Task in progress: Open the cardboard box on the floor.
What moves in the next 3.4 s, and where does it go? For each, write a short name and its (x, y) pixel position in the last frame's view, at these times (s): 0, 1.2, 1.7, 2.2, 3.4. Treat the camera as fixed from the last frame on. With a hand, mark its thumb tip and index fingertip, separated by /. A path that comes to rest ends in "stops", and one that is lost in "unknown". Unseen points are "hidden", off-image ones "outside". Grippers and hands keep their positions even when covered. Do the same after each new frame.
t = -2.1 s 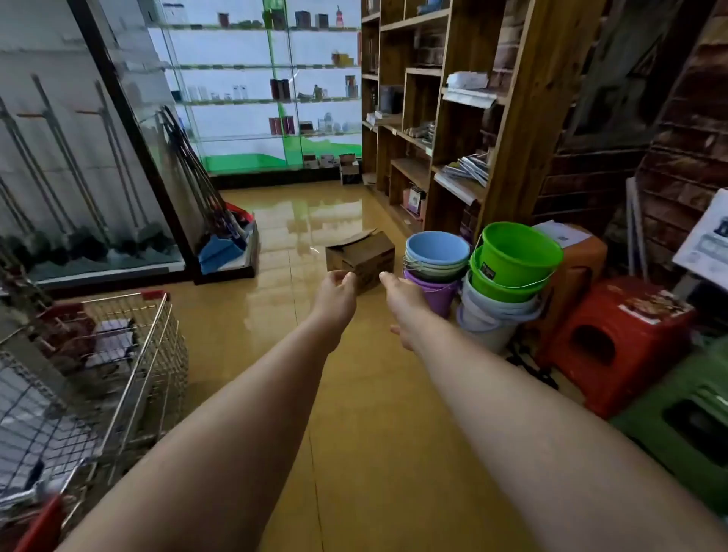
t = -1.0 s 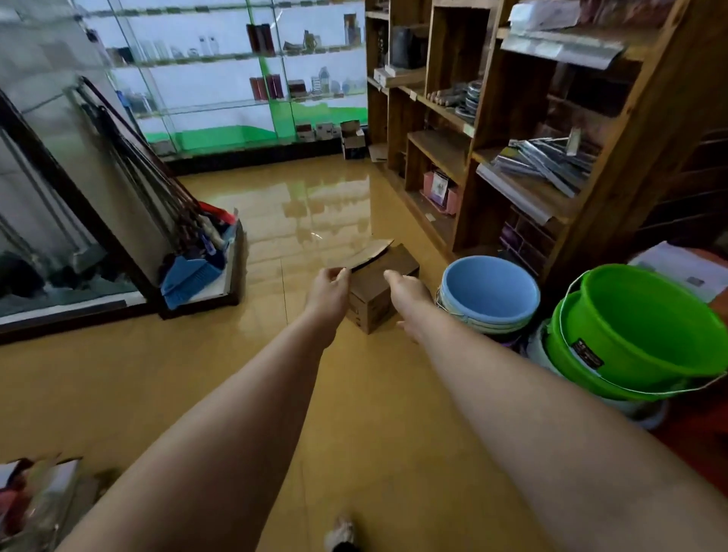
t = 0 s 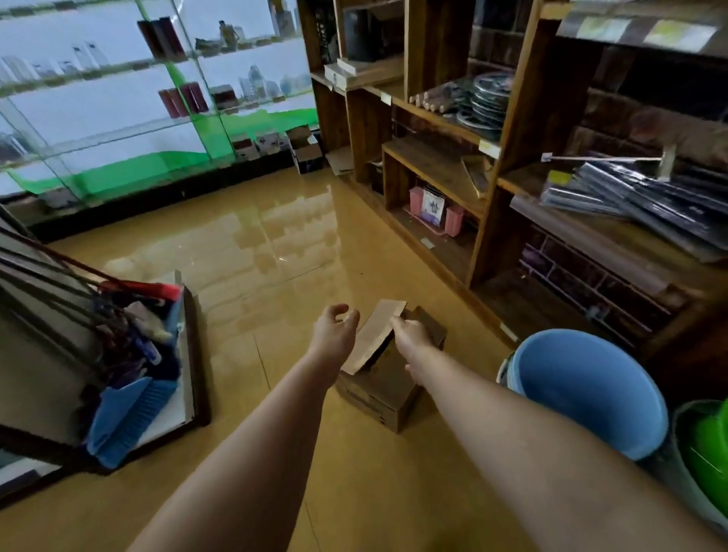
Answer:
left hand: (356, 305)/(348, 305) (362, 256)/(361, 261) (390, 293)/(388, 295) (395, 323)/(391, 316) (378, 331)/(374, 317)
right hand: (392, 316)/(396, 327) (381, 271)/(386, 283) (398, 299)/(400, 309) (401, 324)/(414, 329) (395, 341)/(419, 342)

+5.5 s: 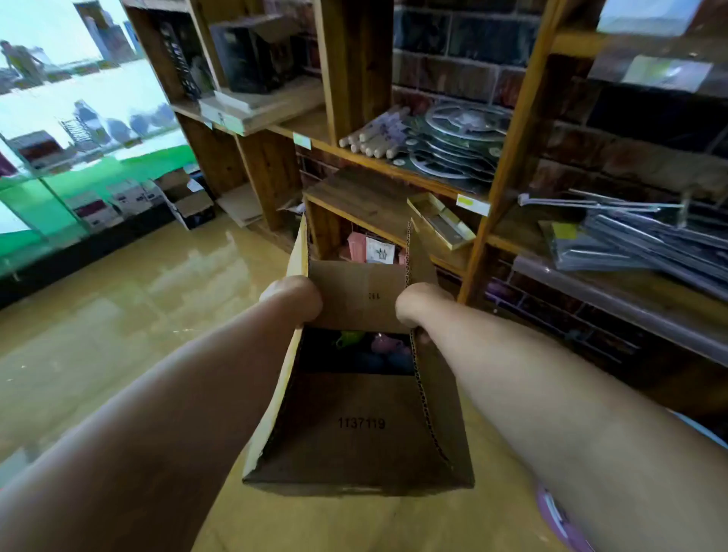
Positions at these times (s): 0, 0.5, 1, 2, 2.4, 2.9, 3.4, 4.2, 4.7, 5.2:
brown cardboard box: (358, 376) (263, 296) (197, 241) (24, 171) outside outside outside outside outside outside

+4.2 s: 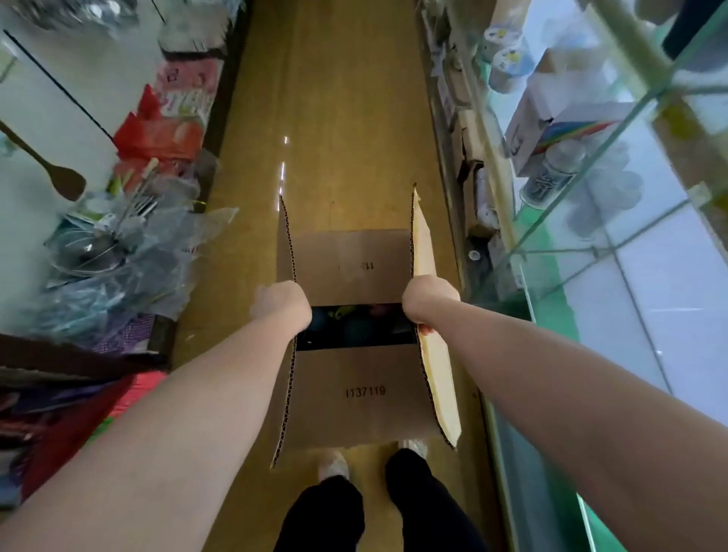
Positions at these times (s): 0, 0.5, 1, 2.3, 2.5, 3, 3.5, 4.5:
brown cardboard box: (362, 336) (371, 327) (372, 336) (370, 334) (364, 332) (342, 332) (349, 337) (373, 329)
left hand: (283, 314)/(291, 315) (328, 317)/(327, 320) (337, 334)/(332, 335) (358, 324)/(343, 312) (350, 322)/(337, 310) (288, 340)/(285, 318) (300, 343)/(297, 331) (411, 327)/(412, 318)
right hand: (423, 309)/(415, 309) (410, 319)/(408, 315) (408, 331)/(405, 331) (363, 326)/(361, 321) (355, 326)/(349, 319) (305, 340)/(295, 326) (312, 348)/(305, 339) (409, 328)/(408, 321)

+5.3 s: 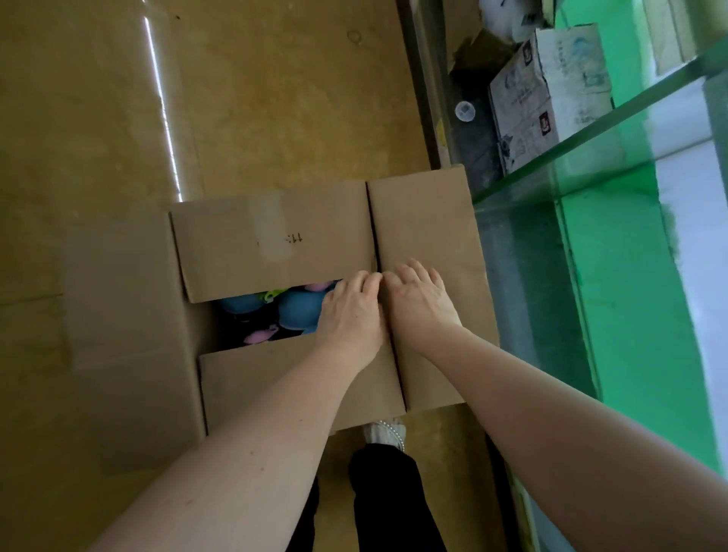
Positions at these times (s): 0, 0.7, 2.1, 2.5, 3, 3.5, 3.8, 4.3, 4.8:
brown cardboard box: (290, 315) (294, 311) (273, 283) (282, 291) (284, 311) (287, 310) (288, 311) (272, 341) (290, 321)
left hand: (378, 299)/(380, 265) (268, 297)/(270, 276) (258, 147)/(232, 75) (261, 179)/(258, 148) (275, 268)/(272, 243) (270, 345)/(274, 325) (271, 349)/(270, 331) (272, 442)/(265, 452) (301, 489)/(301, 465)
right hand: (386, 295)/(382, 264) (310, 313)/(298, 285) (271, 128)/(261, 64) (274, 171)/(267, 141) (277, 249)/(273, 239) (299, 338)/(300, 330) (294, 339)/(299, 331) (304, 460)/(295, 441) (323, 502)/(324, 463)

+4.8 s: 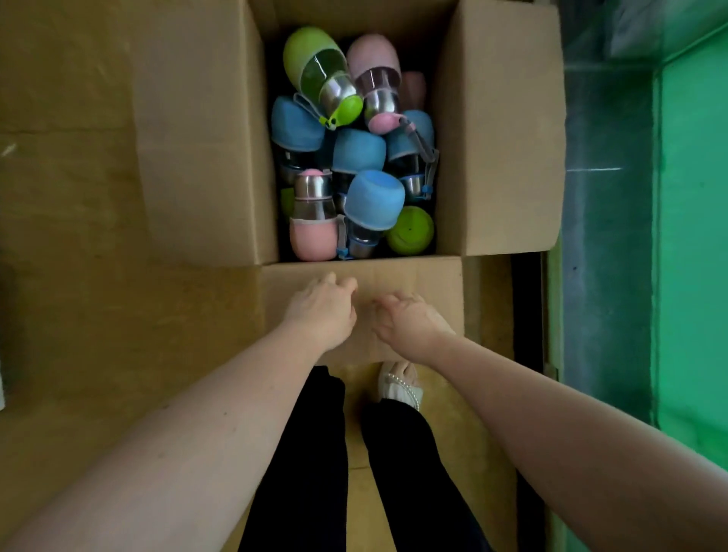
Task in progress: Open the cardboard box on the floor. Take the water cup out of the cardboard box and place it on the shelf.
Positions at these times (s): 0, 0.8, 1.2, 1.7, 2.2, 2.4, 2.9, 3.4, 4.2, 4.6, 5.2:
green-sleeved glass water cup with steel lid: (321, 75) (321, 75) (321, 75) (321, 75) (321, 75) (319, 65) (328, 69) (325, 3) hidden hidden hidden
left hand: (353, 299)/(352, 286) (343, 249)/(338, 217) (318, 136)/(316, 101) (301, 77)/(298, 55) (291, 90)/(295, 60) (297, 90)/(305, 48) (318, 99)/(323, 31) (334, 62)/outside unknown
right hand: (372, 320)/(372, 295) (375, 268)/(377, 260) (368, 165)/(369, 153) (358, 136)/(364, 116) (319, 110)/(355, 72) (322, 110)/(356, 69) (336, 79)/(357, 54) outside unknown

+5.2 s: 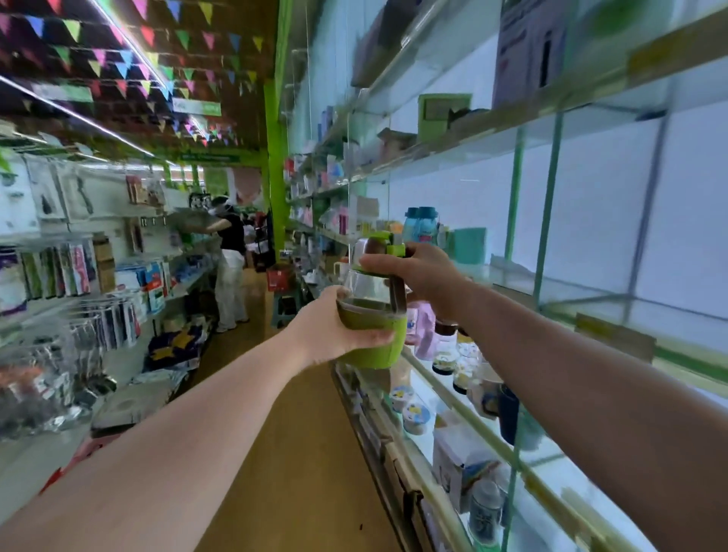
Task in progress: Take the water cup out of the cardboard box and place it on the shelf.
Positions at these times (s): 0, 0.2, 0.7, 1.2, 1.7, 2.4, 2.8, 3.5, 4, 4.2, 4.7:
green-sleeved glass water cup with steel lid: (373, 302) (402, 276) (490, 251) (620, 257) (650, 256) (655, 264) (656, 264) (654, 262) (654, 262) hidden hidden
left hand: (391, 333)/(360, 294) (431, 315)/(410, 288) (510, 290)/(497, 268) (645, 293)/(599, 267) (664, 283)/(614, 264) (660, 281)/(619, 264) (658, 277)/(620, 258) (505, 280)/(491, 272) (331, 412)/(322, 402) (310, 469)/(300, 462) outside
right hand: (357, 262)/(369, 266) (385, 234)/(400, 239) (474, 202)/(491, 210) (607, 207)/(623, 214) (635, 219)/(657, 222) (635, 228)/(656, 229) (637, 235)/(662, 230) (520, 235)/(519, 235) (373, 369)/(383, 380) (344, 429)/(362, 430) outside

